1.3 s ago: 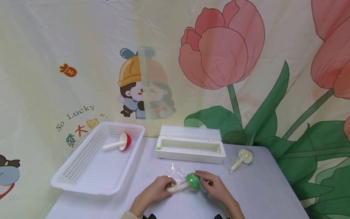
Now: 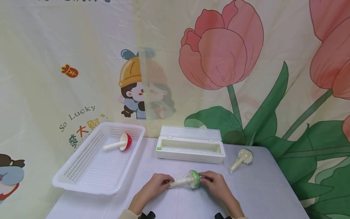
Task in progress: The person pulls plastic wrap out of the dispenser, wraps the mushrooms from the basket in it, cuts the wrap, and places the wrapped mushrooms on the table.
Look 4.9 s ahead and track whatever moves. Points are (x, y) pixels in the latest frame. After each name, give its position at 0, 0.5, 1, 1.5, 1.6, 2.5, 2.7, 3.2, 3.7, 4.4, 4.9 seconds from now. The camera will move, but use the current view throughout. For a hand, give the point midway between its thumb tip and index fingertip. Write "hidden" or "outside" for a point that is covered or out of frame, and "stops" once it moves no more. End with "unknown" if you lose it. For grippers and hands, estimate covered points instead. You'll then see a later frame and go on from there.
left hand: (171, 185) (171, 186) (170, 184) (170, 182) (171, 182) (170, 179) stops
right hand: (198, 179) (199, 177) (194, 176) (197, 174) (198, 174) (199, 172) (199, 173) (198, 175) (199, 174) stops

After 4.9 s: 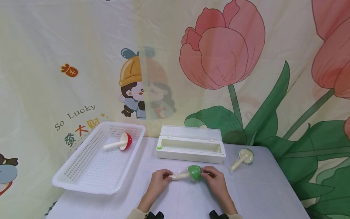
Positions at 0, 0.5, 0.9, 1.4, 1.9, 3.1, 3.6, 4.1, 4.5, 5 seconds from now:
green-capped toy mushroom in plastic wrap: (190, 174) (192, 175) (204, 178) (234, 180) (251, 180) (261, 178) stops
left hand: (171, 178) (171, 177) (185, 182) (212, 185) (231, 184) (238, 184) (208, 166) (178, 147) (167, 143) (165, 146)
right hand: (200, 172) (202, 170) (215, 172) (244, 179) (266, 181) (280, 172) (248, 156) (221, 154) (217, 154) (216, 153)

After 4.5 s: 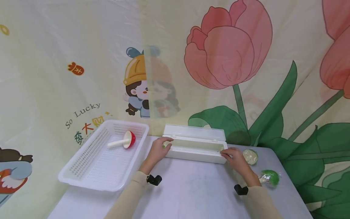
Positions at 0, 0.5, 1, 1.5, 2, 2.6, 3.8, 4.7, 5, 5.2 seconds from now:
clear plastic wrap sheet: hidden hidden hidden (195, 148) (196, 147) (197, 143) (195, 148) (196, 142) (196, 141) (196, 139)
left hand: (171, 143) (168, 145) (169, 147) (169, 148) (169, 145) (169, 138) (170, 145) (170, 136) (170, 134) (170, 131)
right hand: (221, 154) (220, 154) (220, 150) (221, 148) (221, 148) (224, 143) (218, 152) (223, 140) (225, 139) (226, 136)

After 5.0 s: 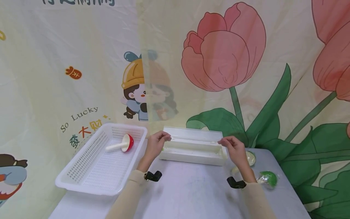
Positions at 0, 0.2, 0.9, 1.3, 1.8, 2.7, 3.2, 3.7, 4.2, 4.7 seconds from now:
clear plastic wrap sheet: (194, 143) (194, 141) (196, 137) (196, 137) (196, 135) (197, 129) (198, 131) (195, 154) (193, 176) (192, 191)
left hand: (168, 136) (168, 134) (167, 126) (165, 124) (165, 121) (164, 106) (160, 120) (158, 147) (161, 178) (160, 208)
right hand: (222, 140) (224, 138) (229, 131) (230, 131) (231, 127) (240, 111) (241, 123) (234, 154) (220, 191) (219, 215)

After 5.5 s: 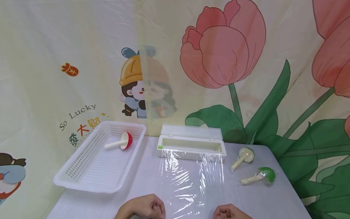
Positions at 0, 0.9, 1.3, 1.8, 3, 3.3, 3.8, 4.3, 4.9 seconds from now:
clear plastic wrap sheet: (191, 184) (191, 192) stops
left hand: outside (171, 186) (173, 180) (169, 183) (151, 150) (138, 136) (122, 128) (117, 134) (117, 144)
right hand: outside (215, 180) (212, 177) (212, 181) stops

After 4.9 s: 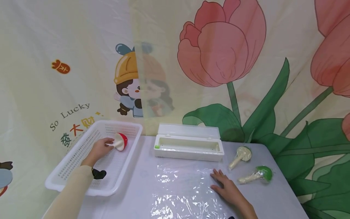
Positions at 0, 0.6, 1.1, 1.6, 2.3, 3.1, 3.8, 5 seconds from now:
red-capped toy mushroom: (118, 143) (120, 142) (121, 132) (136, 126) (176, 156) (198, 190) (200, 190) (198, 192)
left hand: (112, 145) (112, 144) (114, 134) (128, 128) (167, 157) (190, 191) (194, 190) (187, 193)
right hand: (210, 181) (210, 181) (210, 181) (210, 181) (211, 181) (210, 182) (211, 182) (216, 188)

